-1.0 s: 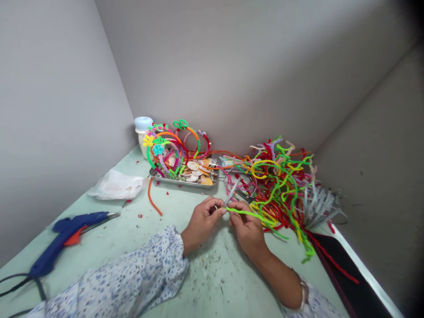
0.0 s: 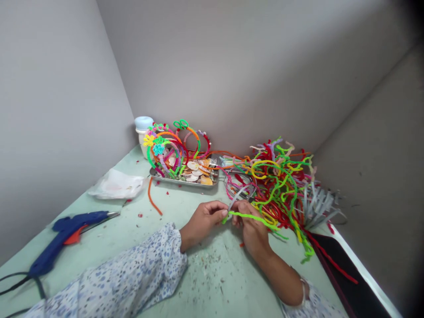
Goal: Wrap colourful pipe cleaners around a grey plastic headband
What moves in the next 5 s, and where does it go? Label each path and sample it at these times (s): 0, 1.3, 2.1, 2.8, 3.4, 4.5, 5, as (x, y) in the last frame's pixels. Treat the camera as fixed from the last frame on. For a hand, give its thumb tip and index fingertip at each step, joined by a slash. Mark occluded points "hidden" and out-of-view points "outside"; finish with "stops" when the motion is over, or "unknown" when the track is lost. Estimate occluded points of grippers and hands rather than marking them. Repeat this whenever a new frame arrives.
grey plastic headband: (237, 194) (224, 191) (222, 190) (240, 199) (242, 203) stops
lime green pipe cleaner: (250, 217) (236, 207) (237, 209) (245, 235) (229, 228) (228, 217) (219, 197)
right hand: (239, 204)/(232, 211) (225, 211)/(224, 214) (226, 211)/(225, 213) (239, 208)/(234, 210) stops

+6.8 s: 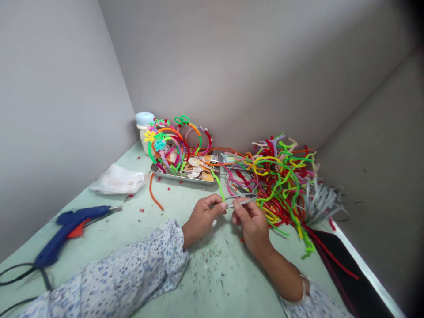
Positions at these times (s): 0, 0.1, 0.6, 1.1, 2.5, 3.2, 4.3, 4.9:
grey plastic headband: (243, 199) (243, 199) (243, 199) (243, 199) (245, 198) (245, 197) (246, 195) (245, 186)
lime green pipe cleaner: (219, 185) (220, 186) (220, 185) (219, 186) (224, 187) (227, 186) (228, 203) (233, 209)
left hand: (227, 204)/(224, 211) (227, 204)/(224, 211) (228, 203)/(224, 212) (226, 201)/(225, 211) (226, 202)/(222, 204) (227, 205)/(225, 203) (228, 205)/(228, 206) (227, 205)/(228, 208)
right hand: (236, 204)/(235, 206) (236, 204)/(234, 206) (236, 203)/(235, 206) (236, 203)/(235, 205) (235, 204)/(234, 207) (237, 201)/(235, 204) (236, 201)/(236, 210) (246, 197)/(242, 208)

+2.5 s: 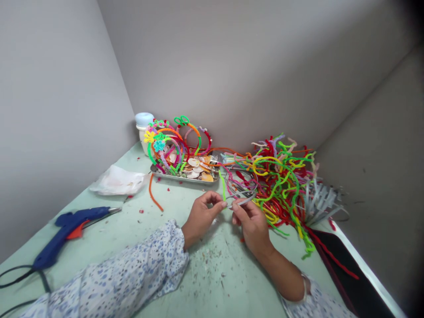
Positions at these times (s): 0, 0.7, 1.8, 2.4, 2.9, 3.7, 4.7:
grey plastic headband: (244, 199) (245, 198) (246, 195) (244, 186) (244, 185) (242, 187) (242, 188)
lime green pipe cleaner: (224, 187) (227, 187) (228, 204) (233, 209) (235, 215) (236, 222) (238, 230)
left hand: (226, 203)/(222, 205) (227, 205)/(225, 203) (228, 206)/(227, 206) (227, 205)/(228, 209) (228, 207)/(228, 212) stops
right hand: (235, 204)/(234, 207) (236, 202)/(235, 204) (236, 202)/(236, 211) (246, 198)/(242, 208) (246, 198)/(243, 209) (245, 198)/(243, 207) (240, 201)/(234, 205)

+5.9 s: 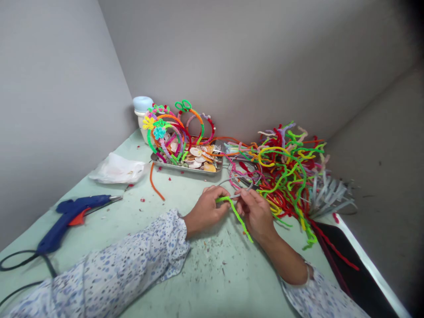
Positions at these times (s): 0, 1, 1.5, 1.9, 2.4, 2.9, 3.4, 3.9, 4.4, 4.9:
lime green pipe cleaner: (237, 216) (236, 213) (230, 198) (226, 187) (225, 185) (224, 181) (224, 182) (224, 183) (222, 180) (222, 179)
left hand: (228, 204)/(230, 203) (226, 197)/(226, 197) (231, 198)/(226, 200) (232, 198)/(224, 201) (232, 197)/(225, 201) (234, 197)/(226, 204) (233, 198)/(227, 203) (231, 198)/(226, 205) stops

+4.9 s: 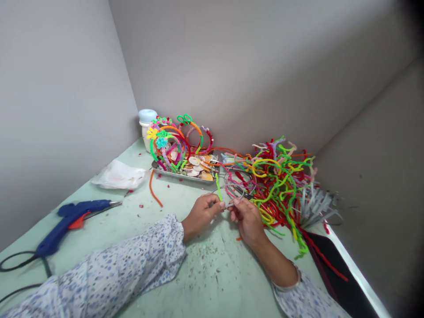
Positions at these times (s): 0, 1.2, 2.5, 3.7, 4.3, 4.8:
lime green pipe cleaner: (219, 188) (220, 187) (223, 185) (224, 186) (225, 190) (229, 199)
left hand: (225, 203)/(221, 213) (224, 201)/(221, 212) (227, 205)/(224, 203) (227, 204)/(227, 201) (227, 205)/(228, 202) (226, 204)/(226, 206)

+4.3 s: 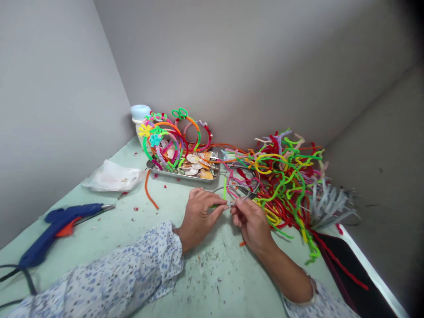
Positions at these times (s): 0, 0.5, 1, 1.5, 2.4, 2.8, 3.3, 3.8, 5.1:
lime green pipe cleaner: (225, 190) (229, 200) (228, 199) (227, 206) (229, 212) (229, 216) (231, 218) (231, 220) (234, 225)
left hand: (228, 207)/(228, 203) (226, 206)/(226, 208) (226, 205)/(224, 204) (226, 205)/(224, 208) (224, 203)/(225, 209) (224, 203)/(225, 210) (220, 200)/(223, 206) (223, 201)/(222, 211) (223, 213)/(225, 214)

